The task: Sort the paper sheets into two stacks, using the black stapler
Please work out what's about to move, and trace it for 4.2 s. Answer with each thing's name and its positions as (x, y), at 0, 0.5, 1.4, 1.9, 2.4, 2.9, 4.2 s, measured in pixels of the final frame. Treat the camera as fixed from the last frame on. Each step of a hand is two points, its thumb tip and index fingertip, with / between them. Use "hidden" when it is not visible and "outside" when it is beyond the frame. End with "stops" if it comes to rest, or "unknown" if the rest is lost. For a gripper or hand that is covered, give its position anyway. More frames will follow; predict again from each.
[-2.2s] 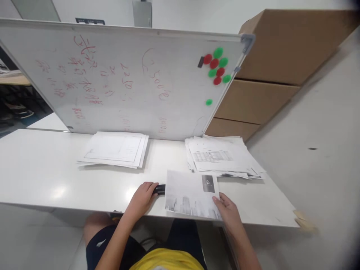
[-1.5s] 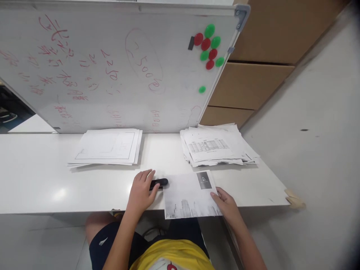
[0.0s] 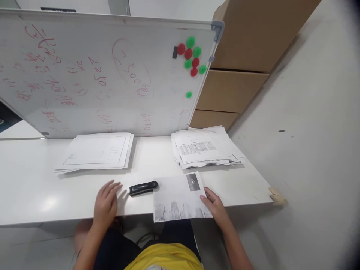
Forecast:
paper with cityscape picture: (181, 197) (180, 197) (206, 160) (202, 150) (202, 147) stops
small white sheet with faint lines: (106, 150) (106, 150) (106, 150) (104, 154) (155, 170) (159, 170) hidden
certificate sheet with black border: (93, 152) (93, 152) (93, 152) (93, 152) (93, 152) (93, 152) (137, 162)
left hand: (115, 193)/(123, 186) (120, 159)/(116, 150) (118, 162)/(110, 154) (112, 167)/(116, 163) (164, 172)/(167, 173) (120, 172)/(118, 160) (157, 181)/(165, 172)
right hand: (200, 194)/(196, 192) (201, 191)/(196, 189) (224, 168)/(224, 166) (189, 163)/(190, 156) (178, 168)/(170, 167) (172, 174)/(173, 165) (172, 173)/(169, 164)

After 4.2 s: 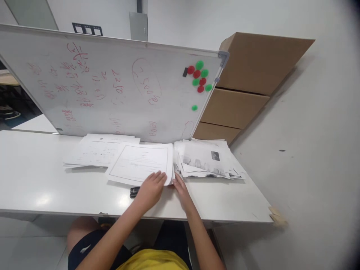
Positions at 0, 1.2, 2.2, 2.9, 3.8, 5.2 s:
black stapler: (136, 193) (136, 193) (136, 193) (150, 193) stops
certificate sheet with black border: (142, 164) (187, 188) (188, 215) (195, 212) (198, 213) (193, 217)
left hand: (158, 184)/(167, 176) (152, 185)/(151, 173) (191, 223)/(195, 208) (149, 196)/(152, 187) (168, 232)/(177, 212) (151, 204)/(156, 191)
right hand: (174, 178)/(171, 170) (217, 202)/(214, 195) (218, 218)/(212, 216) (226, 221)/(222, 216) (229, 224)/(226, 214) (223, 224)/(222, 216)

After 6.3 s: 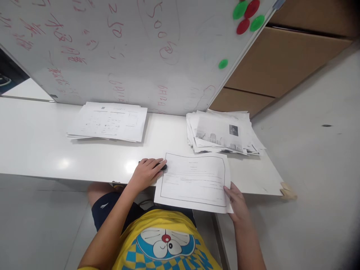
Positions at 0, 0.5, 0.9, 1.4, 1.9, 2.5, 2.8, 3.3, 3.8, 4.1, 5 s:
black stapler: (156, 165) (156, 165) (157, 164) (157, 164) (157, 163) (153, 165) (147, 169) stops
certificate sheet with black border: (193, 181) (194, 182) (194, 181) (194, 181) (194, 180) (200, 173) (218, 129) stops
small printed form slip: (107, 121) (107, 121) (107, 121) (107, 121) (107, 121) (107, 121) (107, 121) (106, 128) (182, 157) (195, 169) (191, 169)
left hand: (161, 171)/(166, 162) (162, 169)/(166, 162) (162, 169)/(166, 161) (163, 169)/(165, 161) (162, 169)/(166, 161) (158, 169)/(164, 160) (128, 145)/(131, 135) (108, 144)/(115, 136) (142, 156)/(152, 144) (124, 141)/(130, 138) (119, 130)/(125, 127)
right hand: (223, 185)/(221, 177) (223, 184)/(222, 177) (223, 184)/(222, 177) (223, 184)/(221, 177) (222, 184)/(221, 177) (233, 174)/(229, 167) (246, 137)/(242, 134) (226, 140)/(233, 133) (191, 165)/(192, 158) (208, 177)/(208, 169) (206, 177)/(204, 170)

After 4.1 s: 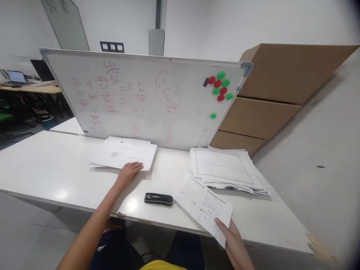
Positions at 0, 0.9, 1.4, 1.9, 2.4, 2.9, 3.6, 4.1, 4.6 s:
small printed form slip: (205, 208) (201, 208) (234, 224) hidden hidden hidden hidden hidden hidden
document with round seal: (124, 154) (124, 152) (194, 200) (203, 211) (217, 235) (215, 236) (208, 226) (231, 171) (229, 167)
left hand: (138, 170)/(143, 168) (137, 160)/(141, 158) (220, 246)/(224, 238) (212, 249)/(222, 244) (163, 202)/(166, 193) (163, 200)/(165, 193) (175, 199)/(179, 193) (150, 176)/(151, 167) (131, 171)/(137, 163)
right hand: (217, 215)/(218, 208) (215, 216)/(213, 209) (226, 228)/(220, 222) (230, 228)/(227, 226) (246, 236)/(241, 233) (245, 238)/(241, 234) (238, 228)/(234, 223) (256, 177)/(255, 174) (257, 177)/(277, 166)

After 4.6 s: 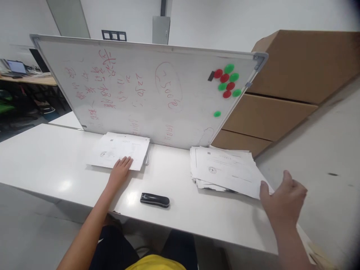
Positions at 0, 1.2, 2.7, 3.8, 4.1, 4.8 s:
black stapler: (155, 200) hidden (160, 201) (166, 201) (166, 201) (158, 202)
papers with printed table and round seal: (120, 151) (171, 227) (208, 226) (197, 229) (198, 227) (235, 173)
left hand: (128, 170)/(134, 161) (126, 217)/(135, 210) (156, 204)/(163, 195) (162, 206)/(174, 199) (161, 207)/(172, 200) (129, 176)/(133, 165)
right hand: (260, 183)/(283, 173) (208, 234)/(200, 222) (237, 239)/(239, 235) (225, 237)/(223, 231) (226, 236)/(222, 232) (259, 179)/(259, 178)

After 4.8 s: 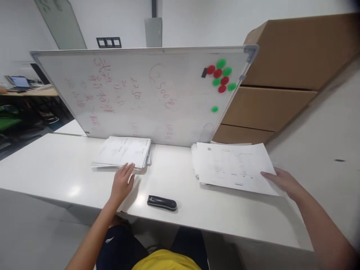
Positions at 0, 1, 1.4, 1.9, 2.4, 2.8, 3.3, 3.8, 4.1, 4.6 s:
black stapler: (162, 202) (162, 202) (162, 202) (162, 202) (162, 202) (162, 202) (162, 202) (162, 202) (168, 200) (169, 197)
papers with printed table and round seal: (237, 167) (230, 164) stops
printed bank receipt sheets: (123, 151) (134, 168) (167, 202) (194, 208) (207, 194) (232, 213) (224, 214) (216, 225) (219, 236) (222, 234)
left hand: (133, 176)/(136, 166) (149, 184)/(152, 182) (193, 245)/(193, 244) (173, 222)/(174, 211) (164, 202)/(158, 188) (180, 203)/(185, 202) (179, 200)/(172, 213) (173, 202)/(175, 201) (169, 205)/(173, 196) (169, 201)/(171, 194)
right hand: (262, 171)/(262, 170) (224, 192)/(238, 184) (206, 209)/(206, 200) (228, 220)/(232, 217) (249, 218)/(256, 214) (263, 215)/(267, 212) (265, 221)/(266, 217) (255, 226)/(251, 217) (252, 234)/(250, 227) (253, 233)/(252, 228)

